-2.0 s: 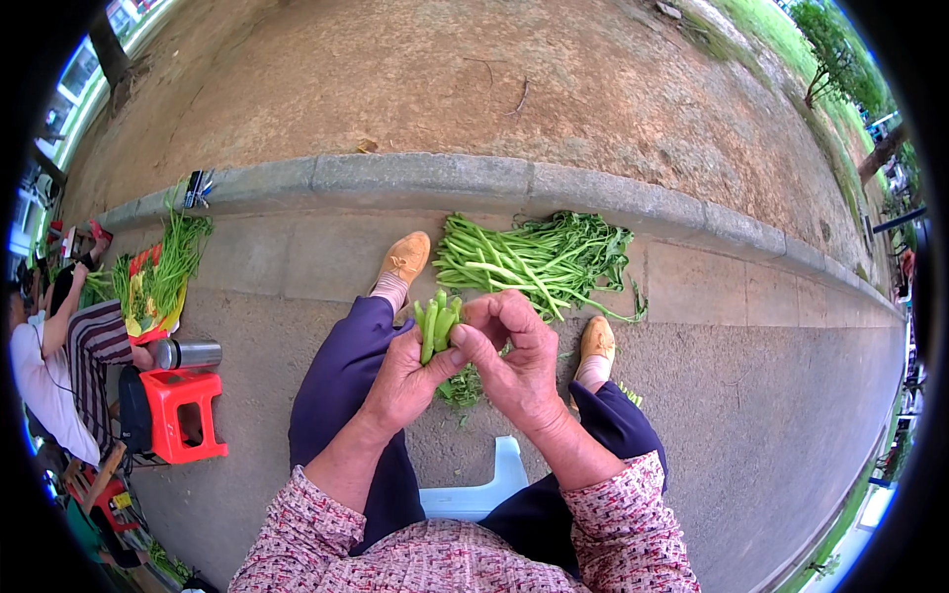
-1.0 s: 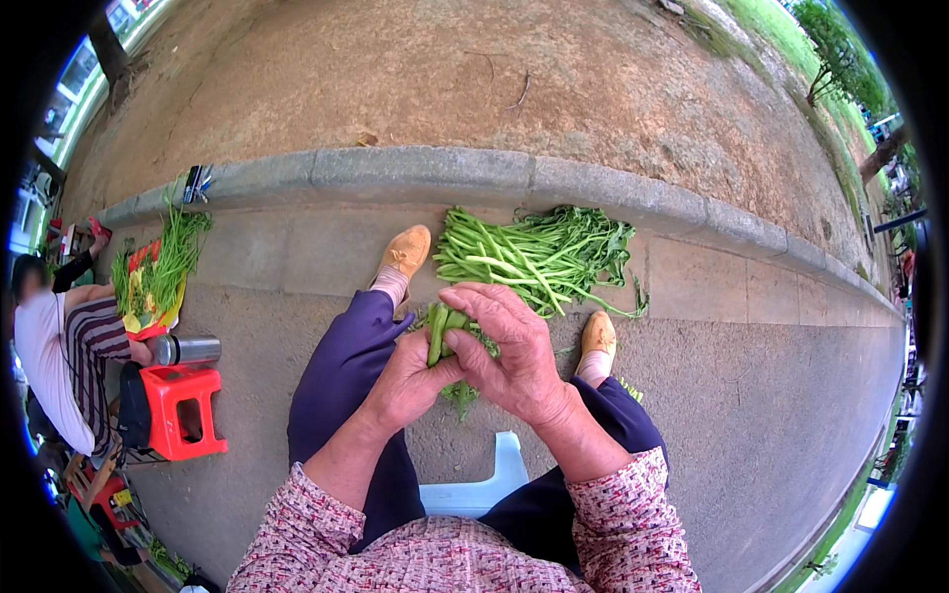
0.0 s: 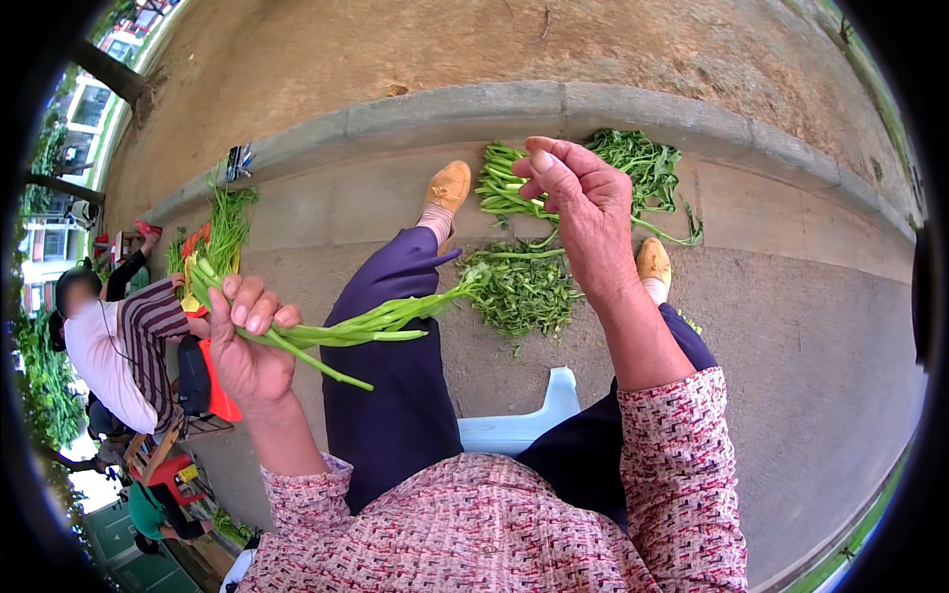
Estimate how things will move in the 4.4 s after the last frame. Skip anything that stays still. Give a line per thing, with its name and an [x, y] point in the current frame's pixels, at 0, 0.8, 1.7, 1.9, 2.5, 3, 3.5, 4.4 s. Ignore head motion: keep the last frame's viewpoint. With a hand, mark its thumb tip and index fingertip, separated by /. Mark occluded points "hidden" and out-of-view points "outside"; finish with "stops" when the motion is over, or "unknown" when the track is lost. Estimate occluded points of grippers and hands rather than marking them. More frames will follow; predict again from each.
left hand: [212, 291]/[227, 293] [186, 334]/[192, 338] [181, 338]/[185, 355] [179, 342]/[183, 353] [177, 352]/[181, 362] [170, 363]/[173, 374] [163, 367]/[168, 379] [164, 366]/[171, 385]
right hand: [540, 156]/[528, 146] [467, 265]/[466, 267] [505, 236]/[502, 229] [509, 238]/[501, 236] [490, 291]/[465, 275] [511, 297]/[511, 302] [535, 290]/[517, 296] [540, 259]/[532, 258]

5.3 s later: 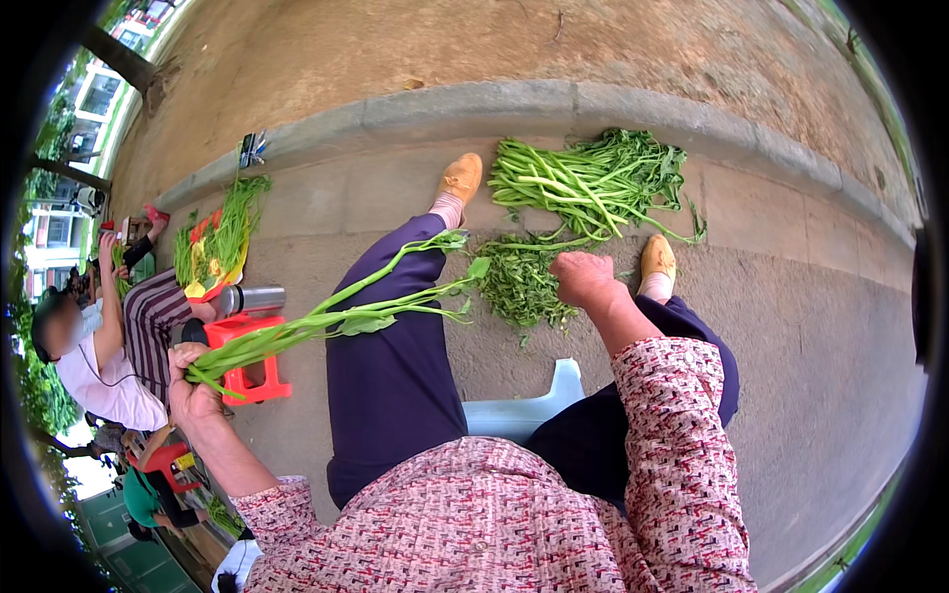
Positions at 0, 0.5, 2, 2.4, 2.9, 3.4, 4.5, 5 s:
right hand: [568, 282]/[562, 278] [542, 307]/[542, 304] [477, 304]/[478, 300] [485, 293]/[485, 301] [492, 318]/[488, 315] [494, 338]/[490, 336] [544, 296]/[542, 292] [514, 324]/[518, 321]

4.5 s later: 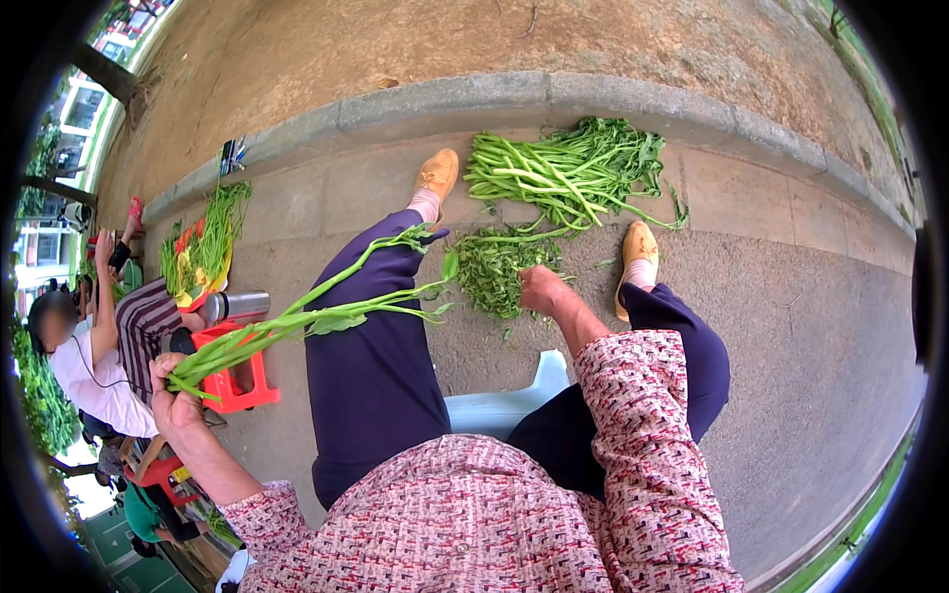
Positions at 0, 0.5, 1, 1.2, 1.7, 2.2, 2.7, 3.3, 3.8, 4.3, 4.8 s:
bunch of water spinach stems: [291, 323] [281, 322] [273, 323] [271, 322] [297, 327] [346, 315] [337, 305] [296, 296] [478, 245] [794, 452] [679, 490]
left hand: [151, 357]/[156, 369] [152, 353]/[157, 362] [152, 345]/[157, 347] [152, 342]/[158, 340] [195, 298]/[212, 301] [303, 274]/[326, 282] [295, 266]/[318, 270] [230, 219]/[236, 228] [258, 225]/[362, 158] [346, 299]/[341, 261] [358, 298]/[353, 257]
right hand: [524, 288]/[522, 285] [493, 317]/[497, 313] [420, 349]/[442, 341] [424, 353]/[446, 343] [417, 279]/[419, 263] [394, 345]/[397, 319] [386, 344]/[402, 347] [341, 345]/[343, 341] [478, 260]/[474, 267] [817, 434]/[809, 428] [693, 471]/[688, 475]

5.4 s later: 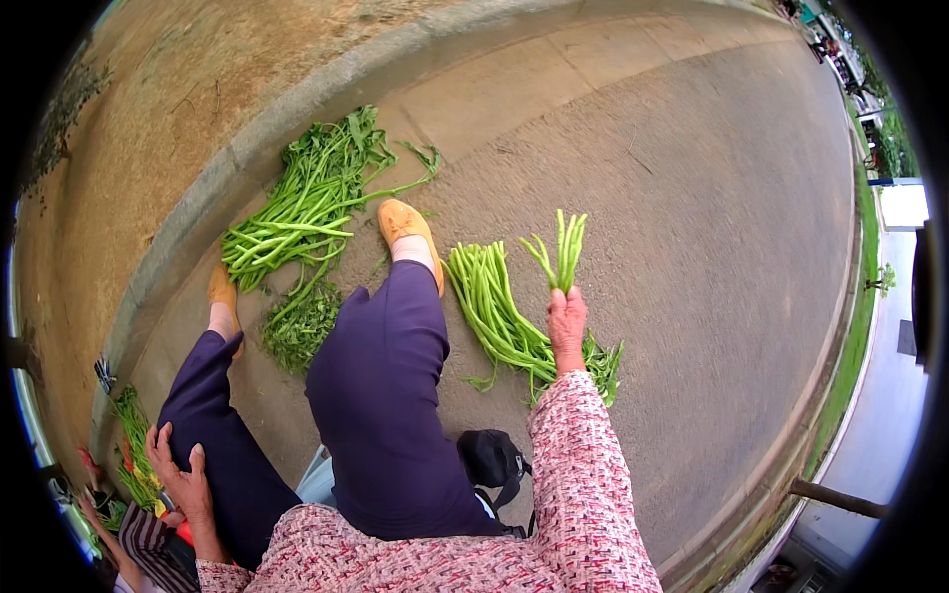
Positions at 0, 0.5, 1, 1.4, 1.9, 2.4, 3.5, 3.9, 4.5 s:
bunch of water spinach stems: [565, 296] [513, 319] [513, 318] [512, 317] [510, 316] hidden hidden hidden hidden
right hand: [555, 293]/[555, 299] [507, 324]/[515, 323] [509, 326]/[513, 323] [509, 324]/[514, 321] [508, 326]/[518, 318] [505, 313]/[511, 297] [470, 320]/[467, 300] [447, 273]/[447, 263] [326, 207]/[327, 205]

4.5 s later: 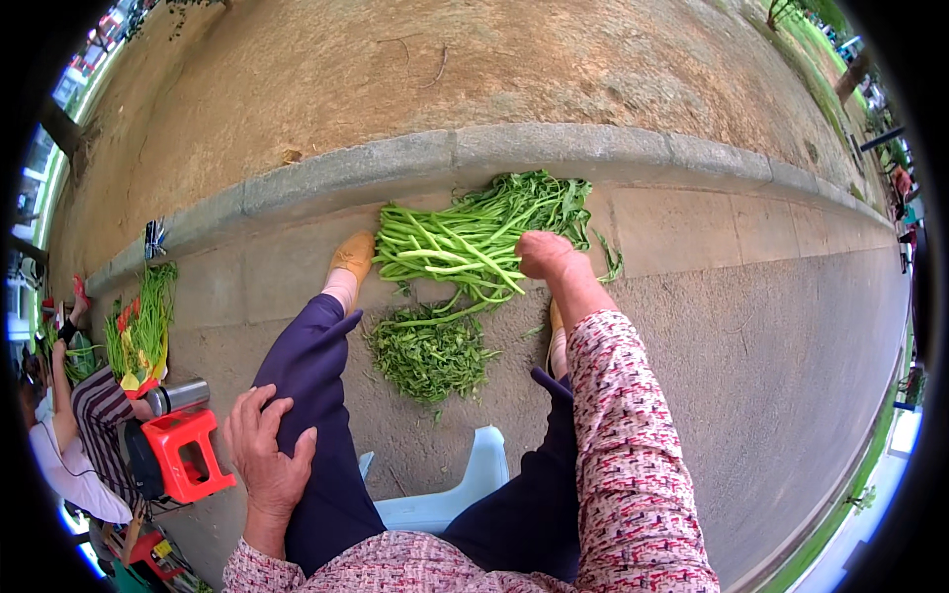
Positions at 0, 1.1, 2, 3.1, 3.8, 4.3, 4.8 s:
few thick water spinach stems: hidden [428, 223] [312, 275] [318, 284] [315, 273] [313, 275] [322, 278]
left hand: [304, 438]/[286, 409] [302, 356]/[299, 325] [308, 267]/[324, 259] [316, 272]/[331, 264] [301, 263]/[316, 255] stops
right hand: [528, 262]/[523, 257] [451, 245]/[452, 232] [495, 271]/[484, 264] [477, 263]/[474, 259] [479, 292]/[468, 284] [491, 273]/[493, 272] [481, 271]/[481, 262]

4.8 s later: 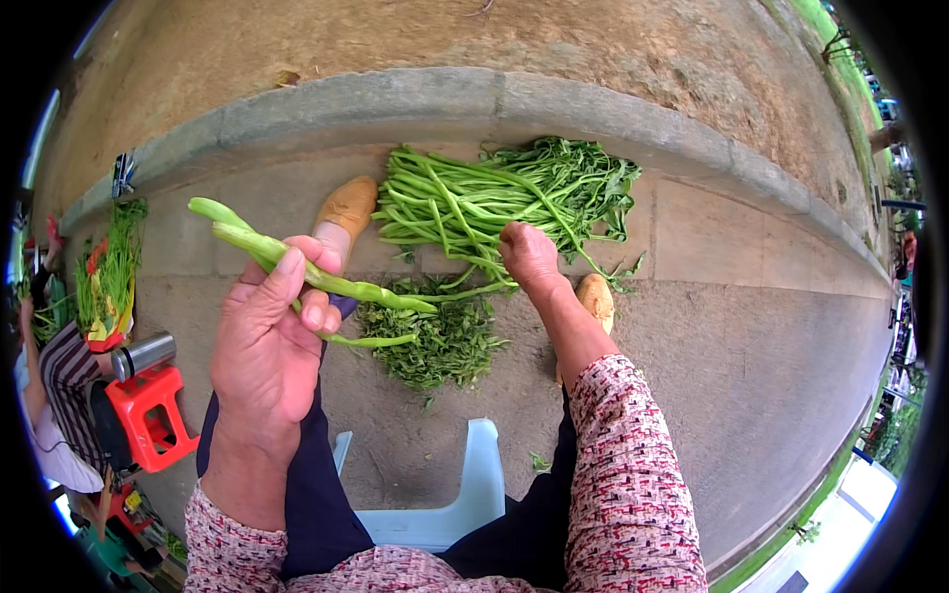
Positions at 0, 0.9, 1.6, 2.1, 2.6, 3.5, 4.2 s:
few thick water spinach stems: [308, 274] [314, 275] [267, 468] [337, 505] [368, 522] [361, 524] [405, 580]
left hand: [282, 257]/[308, 246] [303, 260]/[322, 252] [259, 463]/[270, 452] [375, 506]/[376, 489] [382, 537]/[387, 513] [398, 531]/[388, 499] [389, 559]/[372, 546]
right hand: [502, 246]/[504, 235] [588, 166]/[588, 157] [438, 457]/[429, 422] [354, 539]/[342, 506] [382, 543]/[377, 531] [389, 556]/[378, 539] [519, 586]/[485, 574]

